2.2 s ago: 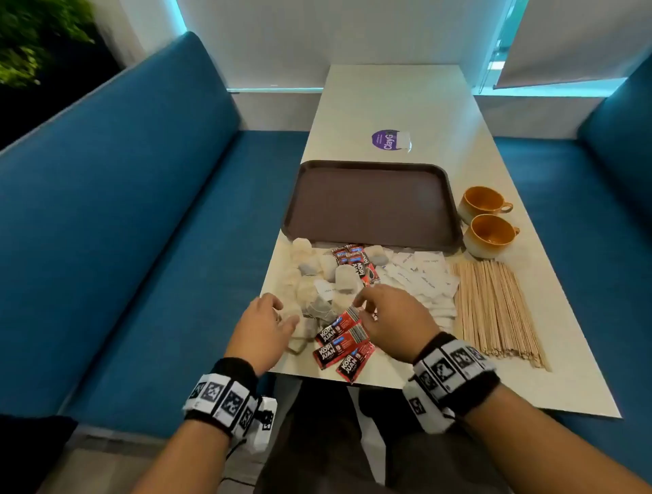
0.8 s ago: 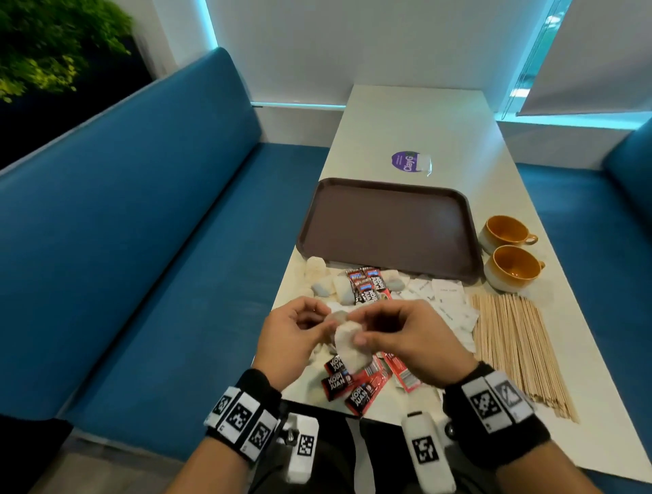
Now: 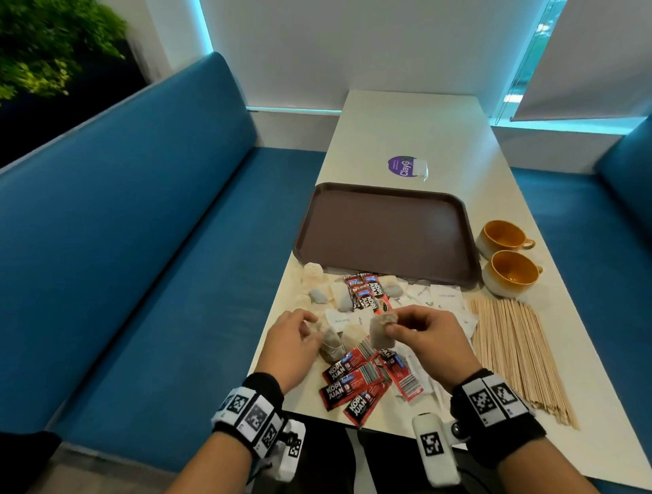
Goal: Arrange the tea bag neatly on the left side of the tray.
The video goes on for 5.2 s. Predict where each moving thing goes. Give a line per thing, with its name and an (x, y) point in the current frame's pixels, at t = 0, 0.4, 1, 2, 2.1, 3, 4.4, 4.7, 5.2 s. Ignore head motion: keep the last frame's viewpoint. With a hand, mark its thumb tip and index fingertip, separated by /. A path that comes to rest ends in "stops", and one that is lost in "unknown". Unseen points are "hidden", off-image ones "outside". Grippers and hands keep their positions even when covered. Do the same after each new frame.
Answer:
bunch of tea bags: (382, 330) (380, 337) (368, 340) (368, 333) (365, 332) (316, 358) (263, 342) (273, 348) (245, 335)
left hand: (321, 330)/(320, 321) (335, 342)/(336, 336) (330, 325)/(328, 319) (307, 350)/(290, 346) (306, 353)/(293, 343) (323, 334)/(331, 311) (267, 329)/(282, 335) (250, 319)/(297, 334) (271, 334)/(270, 329)
right hand: (388, 328)/(384, 321) (385, 334)/(383, 330) (373, 335)/(372, 332) (372, 326)/(371, 320) (368, 326)/(369, 322) (319, 359)/(311, 329) (313, 327)/(320, 321) (281, 358)/(277, 343) (292, 331)/(287, 310)

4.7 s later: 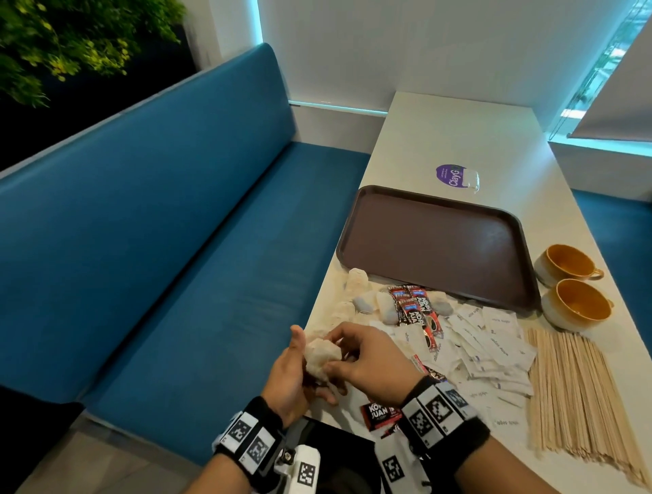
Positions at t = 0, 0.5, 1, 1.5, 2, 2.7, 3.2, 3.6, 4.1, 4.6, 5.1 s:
bunch of tea bags: (321, 358) (292, 340) (301, 342) (314, 353) (310, 342) (303, 345) (312, 337) (310, 336) (319, 343) stops
left hand: (299, 323)/(342, 343) (317, 341)/(316, 335) (320, 332)/(323, 332) (292, 318)/(333, 337) (338, 354)/(330, 340) (302, 323)/(325, 332) (341, 345)/(344, 330) (342, 348)/(336, 330) (310, 318)/(339, 329) (347, 349)/(343, 333) (344, 343)/(338, 330)
right hand: (326, 368)/(325, 352) (336, 339)/(331, 317) (354, 332)/(359, 331) (327, 353)/(330, 349) (341, 317)/(344, 303) (365, 318)/(374, 316) (335, 339)/(339, 332) (343, 315)/(345, 302) (362, 302)/(364, 299) (360, 322)/(355, 312) (370, 343)/(361, 337)

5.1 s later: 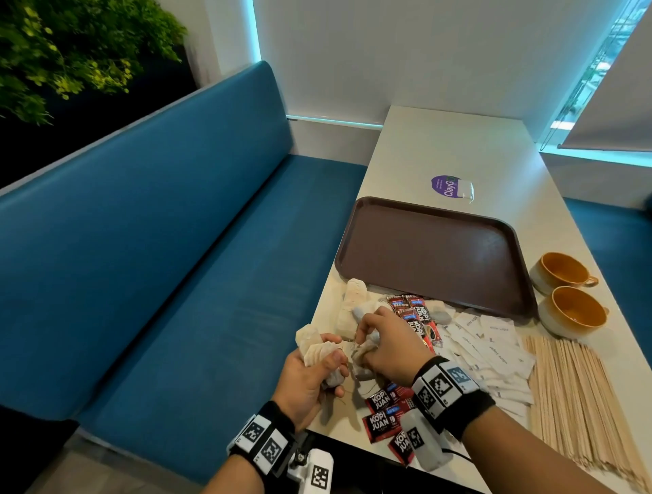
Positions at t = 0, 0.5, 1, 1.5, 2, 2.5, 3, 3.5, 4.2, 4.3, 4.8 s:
left hand: (344, 354)/(338, 341) (342, 351)/(338, 340) (343, 360)/(343, 343) (351, 364)/(352, 352) (339, 358)/(344, 343) (348, 356)/(346, 343) (325, 339)/(347, 347) (352, 367)/(349, 349) (354, 366)/(348, 344) (356, 371)/(352, 346) (356, 372)/(354, 354)
right hand: (370, 354)/(361, 348) (370, 348)/(363, 326) (362, 344)/(364, 315) (348, 361)/(340, 334) (382, 343)/(378, 334) (374, 347)/(373, 344) (343, 357)/(343, 352) (406, 337)/(410, 330) (408, 325)/(411, 328) (401, 323)/(400, 323) (358, 356)/(353, 344)

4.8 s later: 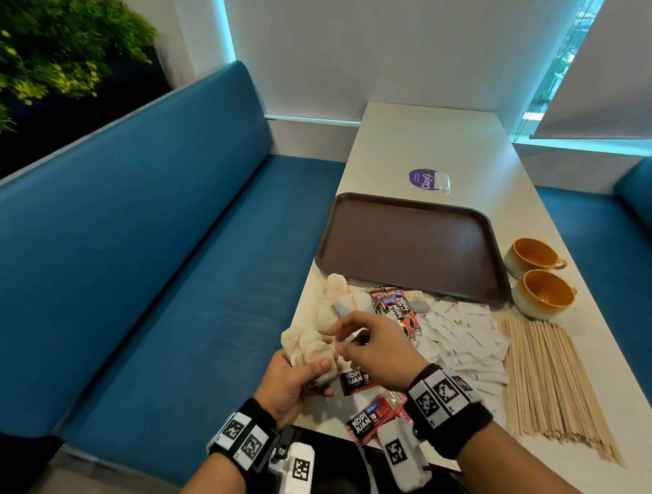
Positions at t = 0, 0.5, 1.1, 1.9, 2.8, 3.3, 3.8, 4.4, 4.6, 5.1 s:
bunch of tea bags: (309, 351) (306, 350) (306, 348) (309, 349) (325, 347) (308, 350) (320, 352) (358, 351) (340, 344) (328, 343)
red coffee sachet: (373, 417) (366, 417) (354, 378) (367, 376) stops
red coffee sachet: (388, 426) (387, 422) (377, 390) (389, 388) stops
left hand: (335, 364)/(334, 347) (328, 358)/(328, 340) (329, 357)/(329, 340) (329, 352)/(331, 340) (355, 362)/(356, 345) (340, 369)/(337, 345) (339, 346)/(342, 348) (396, 379)/(390, 355) (376, 363)/(367, 345) (363, 366)/(355, 342)
right hand: (338, 349)/(332, 337) (377, 430)/(355, 414) (358, 350)/(355, 351) (352, 319)/(359, 316) (343, 331)/(346, 321) (364, 306)/(361, 297) (370, 316)/(380, 298) (376, 352)/(389, 340) (419, 294)/(422, 302) (414, 303)/(419, 302)

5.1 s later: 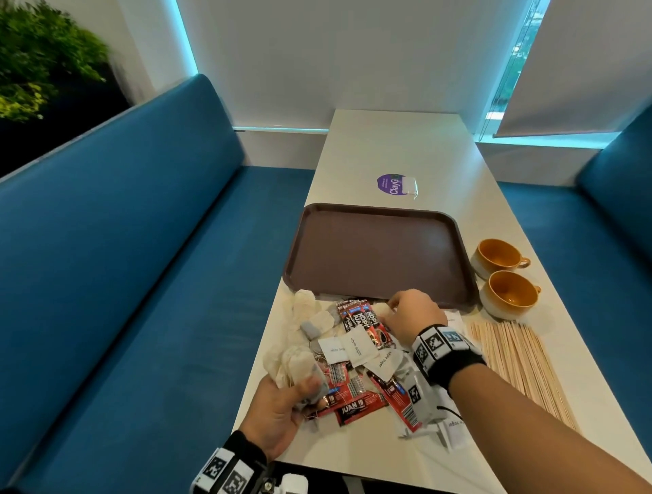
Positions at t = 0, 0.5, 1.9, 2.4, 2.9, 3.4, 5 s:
white tea bag: (383, 311) (379, 302) hidden hidden (317, 209) stops

